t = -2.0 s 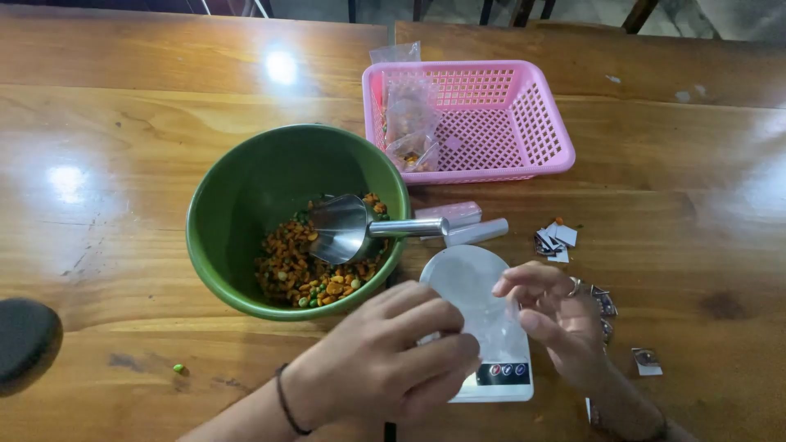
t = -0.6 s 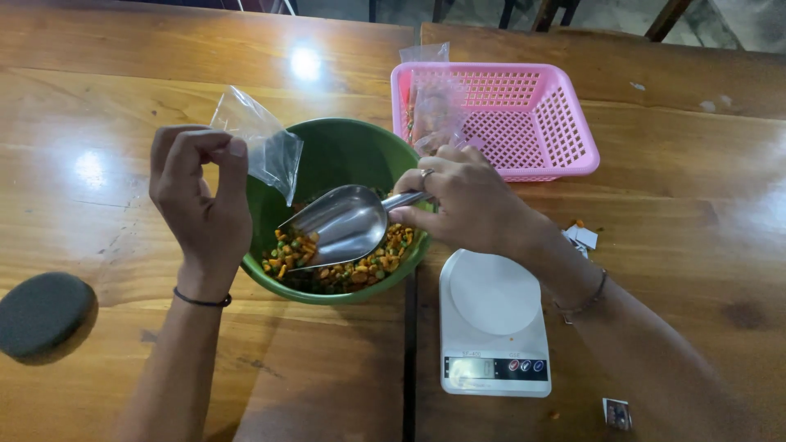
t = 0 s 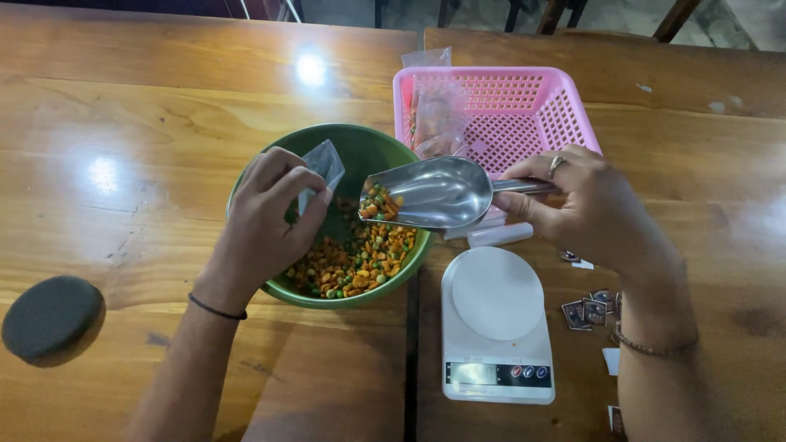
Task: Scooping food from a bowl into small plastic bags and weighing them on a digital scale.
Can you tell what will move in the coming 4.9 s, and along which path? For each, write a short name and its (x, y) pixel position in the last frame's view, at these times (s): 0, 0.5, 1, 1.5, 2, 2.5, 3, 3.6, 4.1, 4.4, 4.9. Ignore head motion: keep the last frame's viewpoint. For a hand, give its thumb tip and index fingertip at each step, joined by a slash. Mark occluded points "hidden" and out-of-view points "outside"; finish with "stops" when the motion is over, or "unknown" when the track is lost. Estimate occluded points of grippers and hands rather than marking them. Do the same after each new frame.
metal scoop: (464, 190) (443, 191) (444, 188) (447, 178) (446, 199) (390, 231) (387, 229) (470, 147) (434, 170) (453, 170) (374, 241)
small clear plastic bag: (317, 172) (332, 220) (350, 206) (352, 202) (300, 164) (301, 162) (299, 164) (337, 180) (344, 195) (330, 177) (308, 163)
left hand: (325, 186)/(322, 193) (353, 224)/(350, 221) (359, 226)/(353, 230) (355, 219)/(353, 222) (309, 174)/(303, 175) (307, 169)/(302, 171) (301, 168)/(300, 173) (343, 197)/(340, 197) (348, 204)/(344, 205) (333, 189)/(329, 193) (304, 170)/(303, 175)
right hand: (503, 205)/(501, 183) (482, 209)/(499, 179) (481, 207)/(504, 176) (491, 188)/(504, 167) (486, 196)/(511, 177) (432, 221)/(436, 196) (449, 197)/(445, 187) (554, 131)/(560, 122) (514, 186)/(532, 161) (523, 176)/(547, 151) (427, 215)/(426, 195)

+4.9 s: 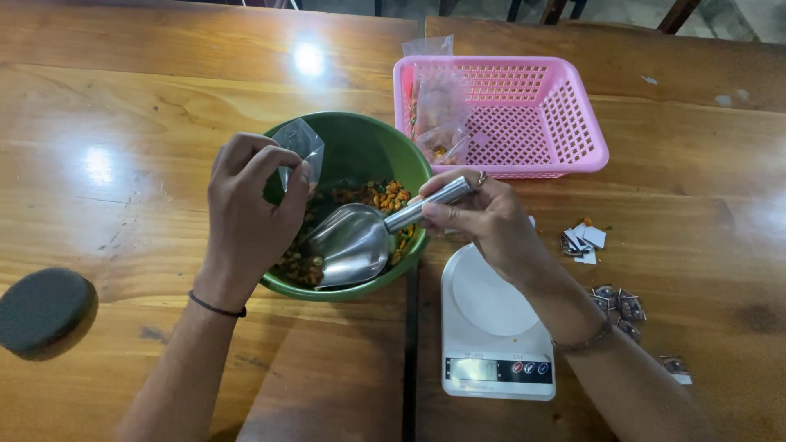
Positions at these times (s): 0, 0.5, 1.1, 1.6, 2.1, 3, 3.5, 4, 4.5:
metal scoop: (371, 233) (379, 214) (447, 135) (426, 152) (419, 194) (381, 213) (428, 161) (431, 148) (402, 209)
small clear plastic bag: (302, 152) (297, 152) (332, 175) (333, 181) (311, 160) (292, 155) (294, 154) (332, 178) (290, 158)
left hand: (299, 159)/(297, 165) (296, 160)/(294, 164) (335, 184)/(332, 186) (333, 186)/(334, 191) (314, 171)/(309, 173) (290, 154)/(288, 163) (290, 152)/(291, 160) (330, 185)/(330, 188) (295, 158)/(292, 165)
right hand: (426, 207)/(425, 186) (444, 182)/(436, 171) (541, 134)/(543, 117) (515, 179)/(532, 147) (453, 200)/(462, 172) (444, 181)/(436, 170) (512, 137)/(497, 131) (523, 168)/(534, 141) (439, 200)/(440, 180)

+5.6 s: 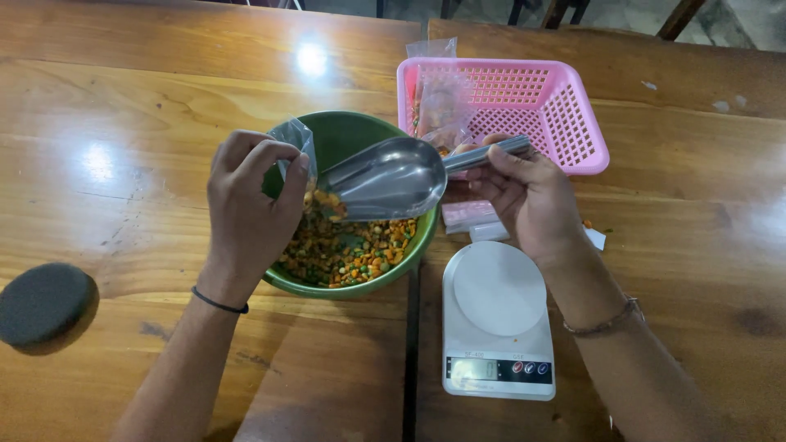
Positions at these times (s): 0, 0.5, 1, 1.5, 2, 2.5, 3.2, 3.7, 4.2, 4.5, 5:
metal scoop: (420, 173) (432, 142) (438, 166) (388, 220) (390, 217) (455, 159) (445, 140) (451, 158) (391, 228) (383, 230) (414, 205)
small clear plastic bag: (297, 153) (338, 175) (308, 151) (304, 153) (306, 154) (309, 153) (347, 180) (341, 172) (309, 151) stops
left hand: (297, 153)/(298, 157) (338, 182)/(336, 183) (312, 160)/(308, 162) (304, 153)/(303, 160) (304, 153)/(305, 158) (309, 156)/(308, 159) (341, 188)/(342, 187) (337, 179)/(335, 182) (309, 159)/(308, 163) stops
right hand: (496, 151)/(489, 143) (514, 163)/(531, 139) (506, 177)/(521, 148) (438, 196)/(433, 180) (452, 176)/(443, 167) (540, 131)/(529, 125) (541, 168)/(551, 139) (543, 179)/(557, 148) (426, 221)/(424, 206) (439, 207)/(436, 193) (489, 167)/(476, 160)

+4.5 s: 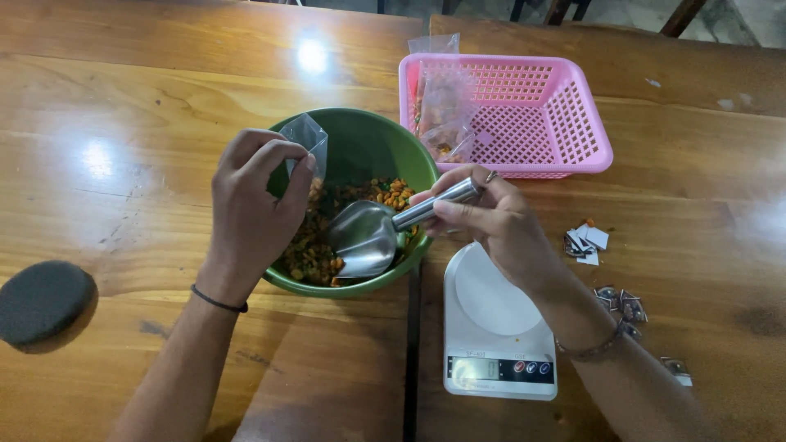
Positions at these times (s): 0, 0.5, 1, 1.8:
metal scoop: (383, 230) (415, 204) (484, 146) (517, 145)
small clear plastic bag: (308, 150) (310, 151) (330, 162) (342, 166)
left hand: (307, 156)/(306, 161) (307, 153)/(308, 157) (325, 171)/(329, 176) (337, 174)/(337, 177)
right hand: (440, 206)/(437, 192) (491, 166)/(478, 158) (594, 139)/(592, 127) (663, 158)/(676, 124)

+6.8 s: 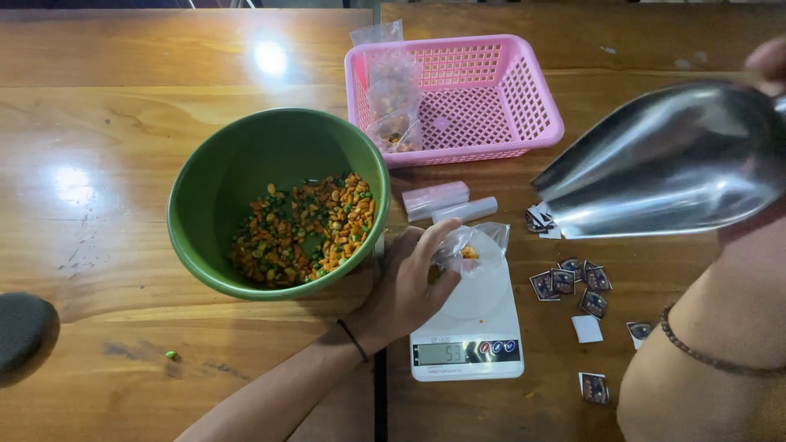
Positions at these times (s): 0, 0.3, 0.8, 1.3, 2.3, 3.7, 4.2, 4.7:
metal scoop: hidden (543, 189) (589, 232) (605, 232) (630, 216) (649, 213) (637, 216) (630, 216)
small clear plastic bag: (467, 250) (466, 247) (449, 255) (455, 262) (458, 250) (460, 242) (461, 248) (456, 250)
left hand: (457, 265)/(457, 222) (458, 263)/(456, 219) (467, 273)/(461, 226) (480, 296)/(458, 226) (468, 274)/(454, 223) (466, 276)/(457, 223) (464, 279)/(459, 227) (464, 282)/(454, 229)

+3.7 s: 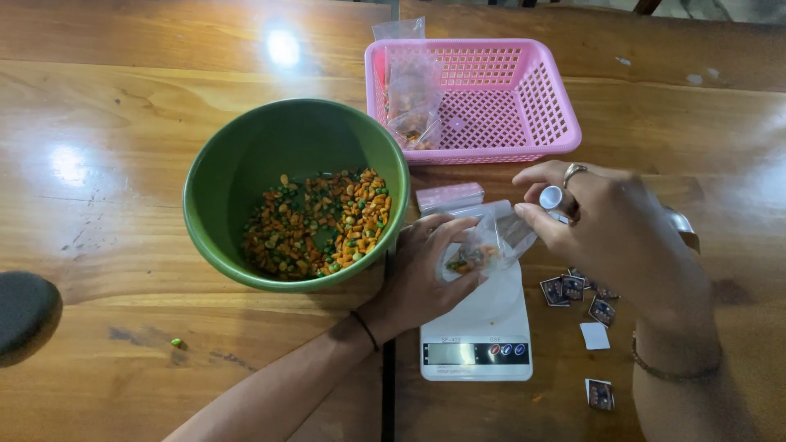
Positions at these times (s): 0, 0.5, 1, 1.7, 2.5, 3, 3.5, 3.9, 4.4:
metal scoop: (675, 223) (662, 226) (655, 226) (620, 205) (545, 198) (497, 194) (355, 254) (349, 251) (359, 223)
small clear plastic bag: (485, 243) (485, 249) (483, 250) (492, 245) (478, 224) stops
green plastic bowl: (296, 194) (296, 194) (296, 194) (296, 194) (296, 194) (296, 194) (310, 203) stops
left hand: (481, 277)/(475, 223) (479, 281)/(478, 228) (482, 283)/(475, 230) (480, 298)/(463, 231) (495, 441)/(516, 431) (217, 259)/(172, 240) (263, 271)/(196, 211) (263, 274)/(196, 214) (268, 278)/(198, 217)
right hand: (522, 211)/(520, 185) (514, 227)/(518, 219) (503, 232)/(514, 212) (551, 207)/(569, 183) unknown

